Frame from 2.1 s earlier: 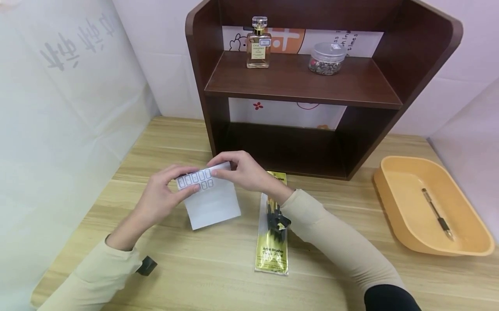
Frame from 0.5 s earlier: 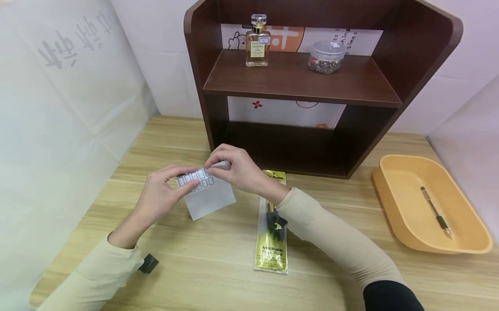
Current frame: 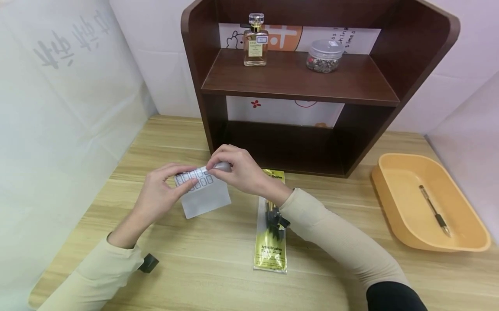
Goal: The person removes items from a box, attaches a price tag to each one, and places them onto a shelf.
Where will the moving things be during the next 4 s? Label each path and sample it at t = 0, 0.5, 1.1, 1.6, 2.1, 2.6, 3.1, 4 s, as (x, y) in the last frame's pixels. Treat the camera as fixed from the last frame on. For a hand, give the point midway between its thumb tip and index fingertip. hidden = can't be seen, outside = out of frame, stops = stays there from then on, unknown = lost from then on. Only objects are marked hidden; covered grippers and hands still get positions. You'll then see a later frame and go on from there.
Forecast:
white sheet of price labels: (203, 187) (198, 183) (175, 169) (126, 157) (153, 174) (147, 183) stops
small price tag sticker: (207, 171) (214, 173) (241, 174) (267, 178) (273, 191) (279, 198) (282, 202) (281, 207)
left hand: (201, 176) (193, 172) (169, 162) (119, 151) (150, 174) (184, 181) (221, 189) (255, 204)
right hand: (214, 171) (222, 173) (248, 174) (274, 180) (283, 191) (288, 199) (292, 203) (290, 209)

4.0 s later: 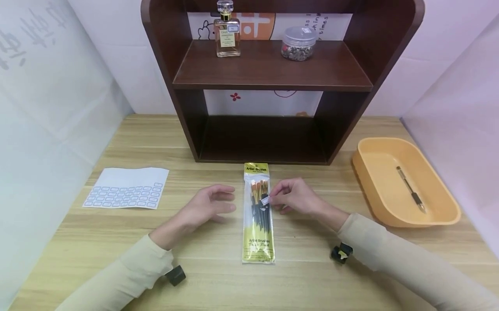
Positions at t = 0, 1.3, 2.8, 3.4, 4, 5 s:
yellow pack of paintbrushes: (258, 213) (259, 213) (258, 211) (252, 210) (248, 202) (248, 174)
small price tag sticker: (265, 200) (262, 206) (262, 206) (260, 203) (256, 196) (255, 168)
left hand: (240, 199) (251, 201) (252, 199) (251, 197) (246, 190) (247, 164)
right hand: (275, 201) (271, 206) (271, 205) (274, 202) (307, 168) (387, 94)

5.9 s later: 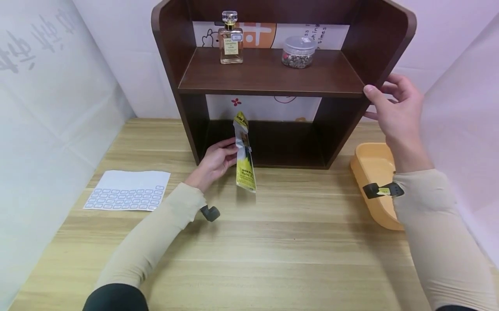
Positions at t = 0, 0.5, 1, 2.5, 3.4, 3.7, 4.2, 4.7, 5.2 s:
yellow pack of paintbrushes: (245, 154) (243, 144) (242, 142) stops
small price tag sticker: (250, 149) (248, 142) hidden (243, 139) stops
left hand: (242, 144) (241, 135) (240, 131) (226, 145) (229, 164) (243, 171) (280, 174) (321, 178) (361, 180)
right hand: (375, 81) (375, 81) (376, 81) (376, 83) (418, 121) (436, 139) (454, 165) (449, 183) (445, 192)

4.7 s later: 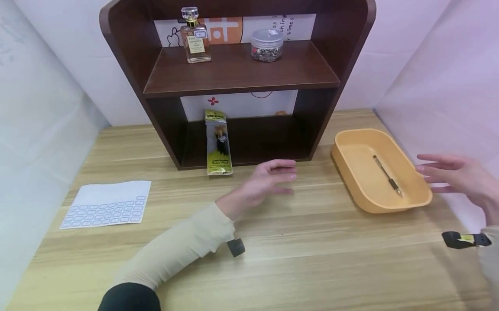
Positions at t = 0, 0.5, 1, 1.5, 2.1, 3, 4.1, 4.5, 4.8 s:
pen with black grip: (388, 175) (388, 175) (388, 175) (388, 175) (388, 175) (388, 175) (400, 174) stops
left hand: (301, 171) (340, 169) (382, 163) (404, 164) (392, 163) (400, 166) (410, 174) stops
right hand: (423, 164) (420, 173) (424, 176) stops

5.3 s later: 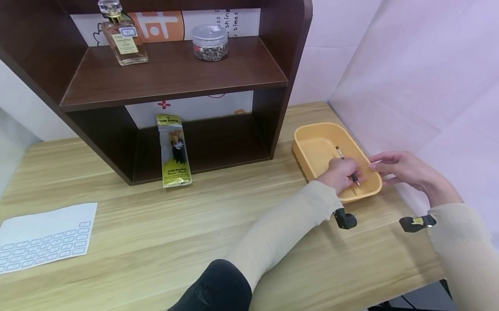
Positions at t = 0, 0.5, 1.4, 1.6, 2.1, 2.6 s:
pen with black grip: (349, 167) (349, 164) (346, 164) (341, 165) (319, 172) (281, 184)
left hand: (363, 169) (355, 161) (352, 155) (346, 156) (326, 164) (289, 177)

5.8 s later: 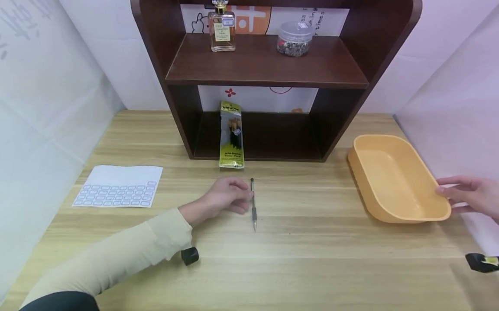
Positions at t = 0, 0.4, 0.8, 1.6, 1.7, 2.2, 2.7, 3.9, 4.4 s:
white sheet of price labels: (119, 187) (119, 187) (119, 187) (119, 187) (119, 187) (119, 187) (119, 187) (116, 186) (129, 181)
left hand: (256, 192) (240, 186) (207, 182) (131, 180) (129, 182) (129, 189) (132, 189) (136, 188) (132, 183)

